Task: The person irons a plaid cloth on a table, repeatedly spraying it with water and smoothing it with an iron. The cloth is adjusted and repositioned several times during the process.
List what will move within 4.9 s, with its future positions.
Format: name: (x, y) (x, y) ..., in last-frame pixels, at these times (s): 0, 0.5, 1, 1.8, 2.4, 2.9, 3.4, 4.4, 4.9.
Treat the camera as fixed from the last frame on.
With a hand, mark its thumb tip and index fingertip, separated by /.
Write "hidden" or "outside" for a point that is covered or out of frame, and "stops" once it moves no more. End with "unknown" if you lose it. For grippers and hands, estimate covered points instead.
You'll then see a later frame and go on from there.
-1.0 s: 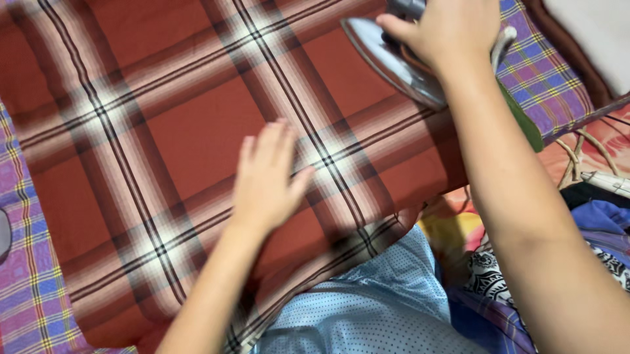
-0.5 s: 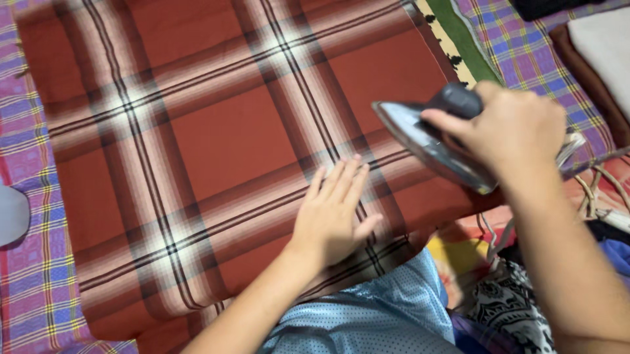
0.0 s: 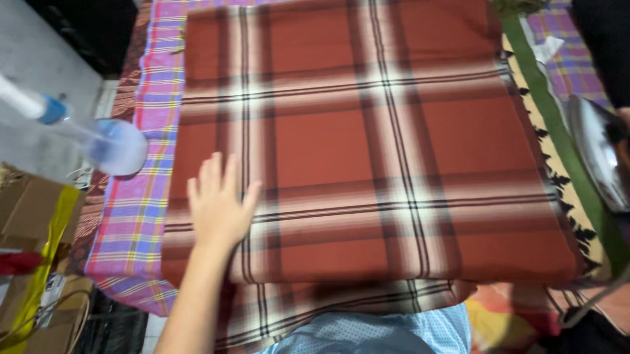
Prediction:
red plaid cloth: (320, 148) (316, 141) (315, 145) (327, 189) (326, 218) (323, 207) stops
clothes iron: (605, 155) (576, 126) stops
translucent spray bottle with blue nozzle: (87, 134) (87, 134) (87, 134) (87, 134) (87, 134) (87, 134) (87, 134) (65, 122) (163, 165)
left hand: (256, 186)/(230, 155) (177, 192)/(159, 192) (170, 182)/(161, 187) (115, 251)/(122, 243) (152, 298)/(144, 295) (270, 213)/(246, 186) (243, 169)/(221, 142) (45, 112)/(21, 115) (158, 124)/(171, 112)
right hand: (575, 124)/(592, 132) (529, 157)/(554, 163) (519, 156)/(545, 161) (586, 190)/(575, 199) (566, 253)/(570, 259) (454, 203)/(469, 180) (450, 140)/(462, 121) (478, 51)/(502, 25) (526, 108)/(532, 97)

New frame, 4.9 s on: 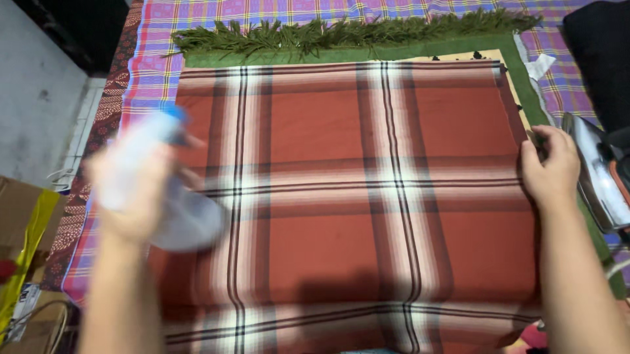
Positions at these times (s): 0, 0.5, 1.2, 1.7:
clothes iron: (605, 172) (605, 172) (605, 172) (591, 182)
translucent spray bottle with blue nozzle: (169, 195) (280, 303) outside (77, 285)
left hand: (167, 151)/(180, 138) (292, 258)/(300, 241) (34, 308)/(77, 279) (16, 242)/(55, 224)
right hand: (529, 145)/(536, 135) (552, 147)/(544, 140) (553, 143)/(551, 131) (551, 173)/(549, 170)

